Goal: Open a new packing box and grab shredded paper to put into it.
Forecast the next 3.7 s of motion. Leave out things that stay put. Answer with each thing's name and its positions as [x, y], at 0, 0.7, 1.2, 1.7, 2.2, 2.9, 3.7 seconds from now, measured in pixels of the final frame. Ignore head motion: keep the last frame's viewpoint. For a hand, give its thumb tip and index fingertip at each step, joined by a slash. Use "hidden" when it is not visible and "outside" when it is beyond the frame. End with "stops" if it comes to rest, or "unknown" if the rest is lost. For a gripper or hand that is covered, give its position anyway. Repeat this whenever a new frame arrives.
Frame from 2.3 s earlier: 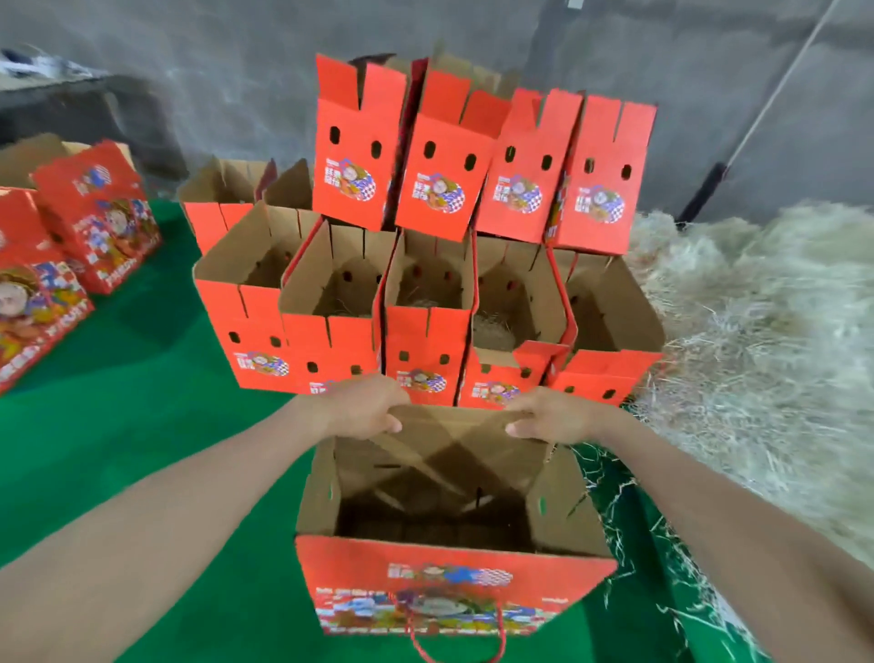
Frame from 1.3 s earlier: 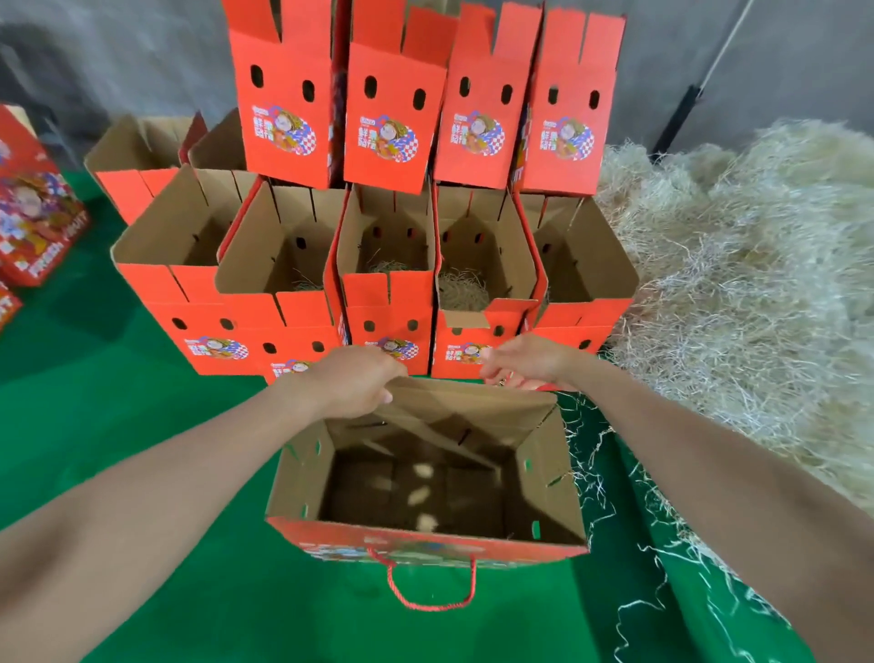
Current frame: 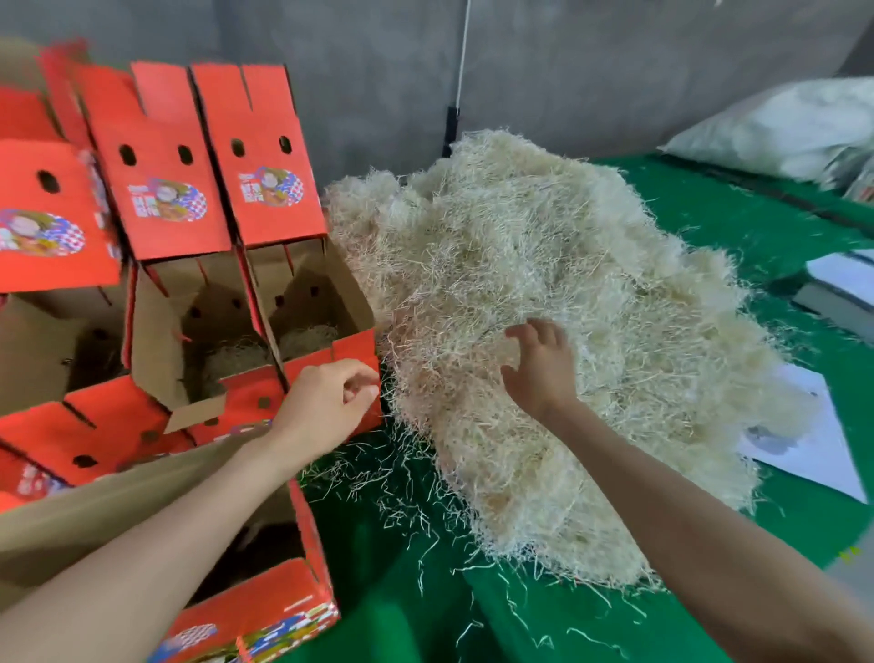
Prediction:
clump of shredded paper: hidden [531, 273] [468, 264] [473, 212] [449, 216] [430, 233] [395, 152]
left hand: [373, 386]/[380, 379] [561, 319]/[518, 224] [452, 274]/[437, 273] [497, 194]/[472, 215] [418, 199]/[433, 205] [419, 217]/[424, 219] [368, 121]/[386, 123]
right hand: [506, 364]/[509, 322] [553, 271]/[535, 243] [532, 295]/[533, 256] [500, 225]/[506, 232] [548, 217]/[539, 207] [502, 257]/[523, 272] [503, 221]/[514, 163]

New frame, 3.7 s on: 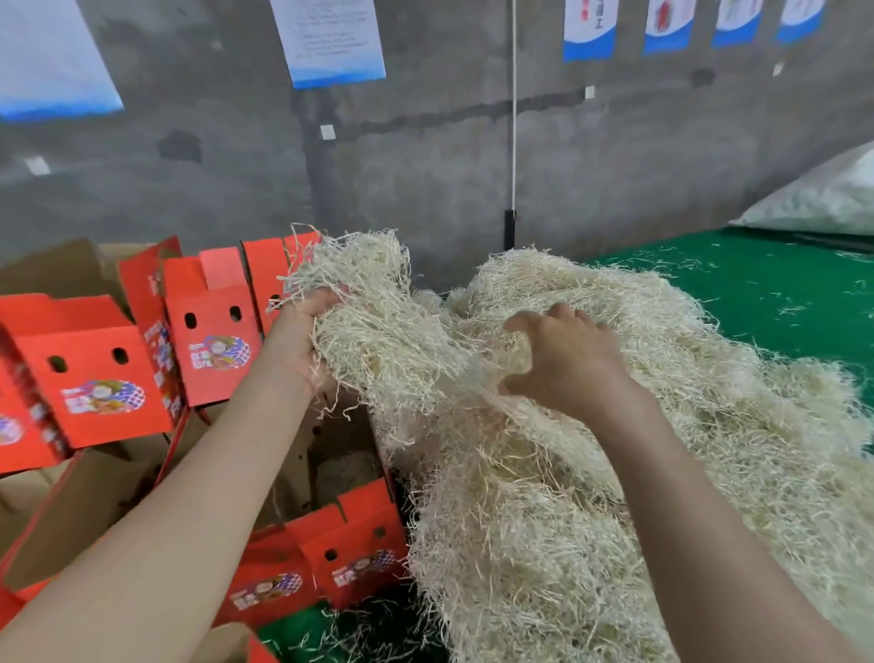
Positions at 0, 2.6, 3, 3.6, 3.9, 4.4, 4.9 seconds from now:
clump of shredded paper: [371, 321] [405, 365] [344, 319] [382, 351] [436, 370] [397, 335] [389, 307]
right hand: [492, 378]/[502, 313] [537, 469]/[544, 427] [500, 424]/[509, 436] [470, 377]/[474, 391] [497, 387]/[483, 365] [531, 442]/[533, 459] [499, 365]/[499, 385]

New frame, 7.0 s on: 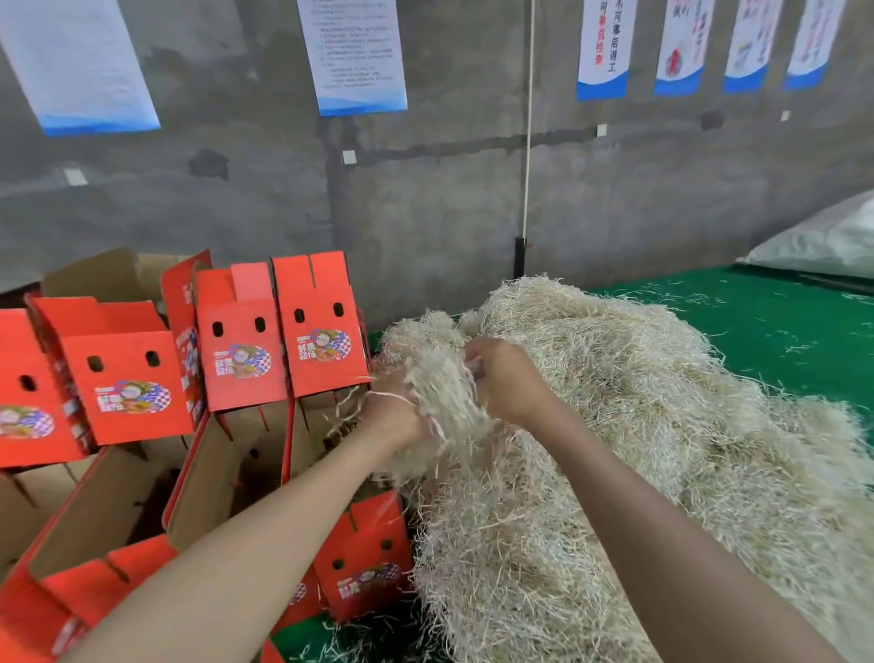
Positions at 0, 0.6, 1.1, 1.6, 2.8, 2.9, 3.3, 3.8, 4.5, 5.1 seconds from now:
clump of shredded paper: [437, 396] [394, 362] [50, 467] outside outside outside outside outside outside outside
left hand: [427, 399]/[424, 391] [381, 380]/[384, 376] [58, 489]/[64, 480] outside outside outside outside outside outside unknown
right hand: [473, 369]/[453, 360] [375, 388]/[432, 313] outside/[1, 474] outside outside outside outside outside outside outside

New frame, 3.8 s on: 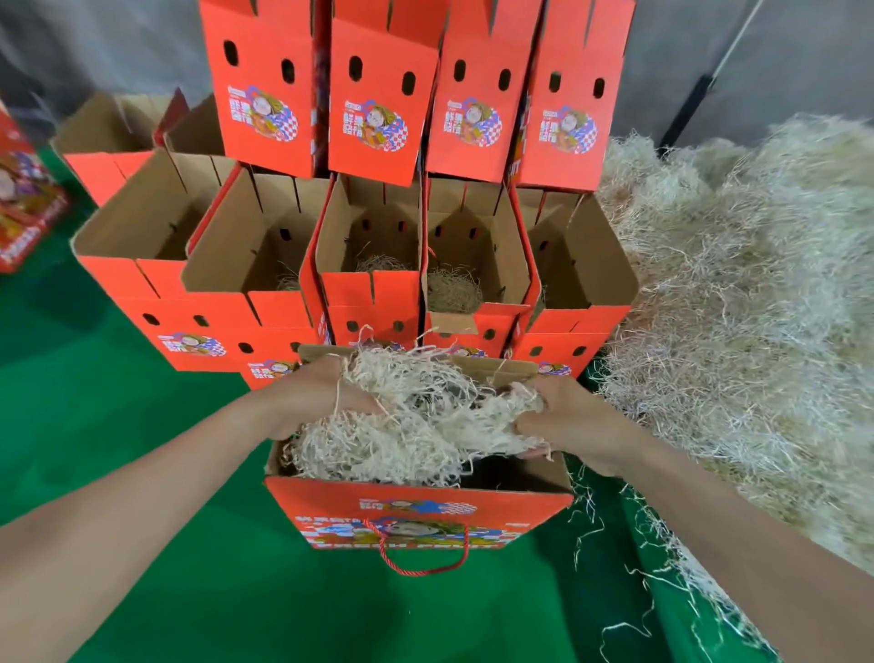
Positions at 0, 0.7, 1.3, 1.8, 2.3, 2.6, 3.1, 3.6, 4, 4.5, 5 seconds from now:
clump of shredded paper: [407, 421] [413, 417] [414, 423] [421, 426] [431, 417] [431, 431] [436, 437] [456, 439] [429, 437] [440, 426] [427, 428]
left hand: [393, 405]/[342, 361] [385, 434]/[359, 379] unknown
right hand: [504, 428]/[498, 389] [493, 395]/[490, 392] [467, 430]/[492, 452] [486, 422]/[479, 378] [497, 407]/[480, 361] [416, 426]/[442, 401] [491, 429]/[494, 404] [496, 407]/[489, 375] [442, 447]/[439, 411] [498, 401]/[479, 385] [462, 458]/[485, 428]

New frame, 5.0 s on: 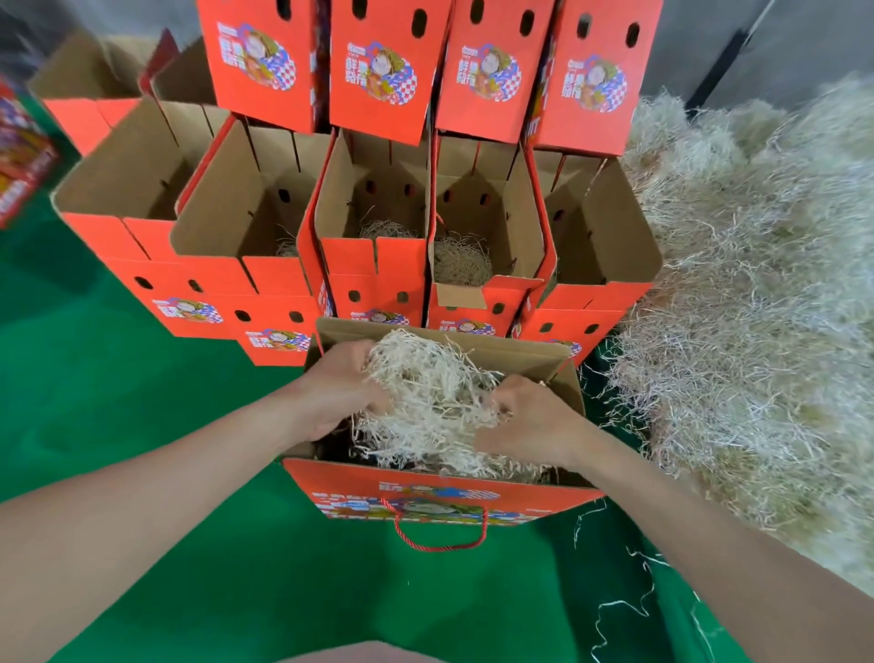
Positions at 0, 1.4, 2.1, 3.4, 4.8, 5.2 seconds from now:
clump of shredded paper: [430, 406] [452, 405] [447, 415] [426, 400] [446, 401] [440, 405]
left hand: [384, 413]/[402, 357] [430, 442]/[397, 391] [412, 405]/[398, 392] [379, 385]/[368, 371] [439, 438]/[442, 383] [407, 408]/[375, 354]
right hand: [466, 440]/[490, 407] [468, 356]/[490, 339] [481, 363]/[509, 364] [514, 388]/[518, 382] [460, 448]/[453, 395] [490, 433]/[516, 375]

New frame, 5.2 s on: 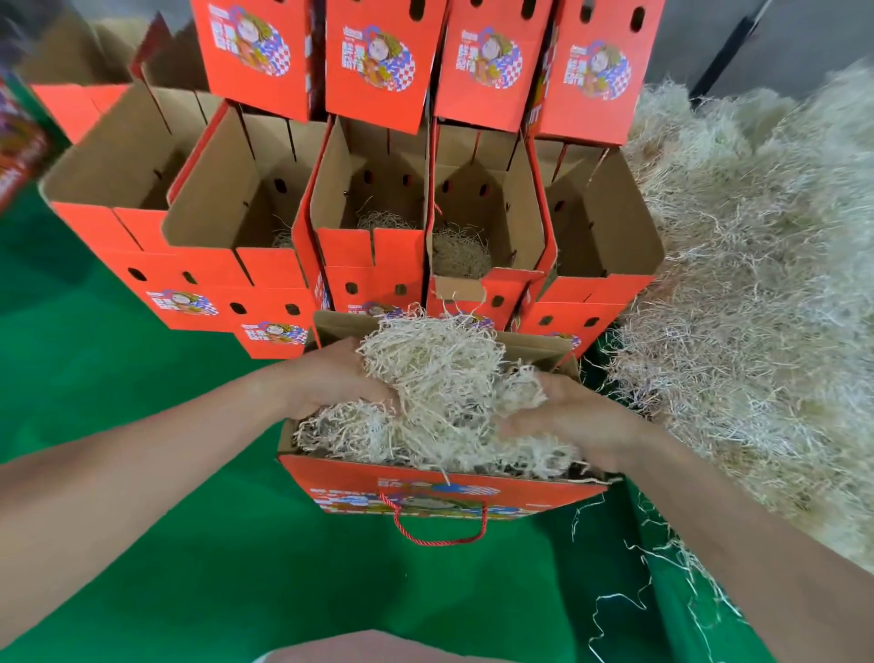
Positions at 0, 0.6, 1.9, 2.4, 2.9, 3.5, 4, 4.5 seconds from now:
clump of shredded paper: [437, 399] [440, 401] [414, 460] [416, 461] [416, 454] [421, 459] stops
left hand: [404, 402]/[372, 347] [369, 452]/[373, 400] [347, 481]/[350, 473] [344, 487]/[350, 486] [334, 481]/[350, 477] [378, 452]/[383, 450] [417, 487]/[428, 479] [398, 480]/[404, 480]
right hand: [488, 428]/[515, 369] [509, 446]/[507, 376] [480, 484]/[466, 474] [456, 462]/[434, 454] [433, 486]/[403, 483] [460, 451]/[455, 455] [472, 461]/[464, 460] [457, 443]/[445, 441]

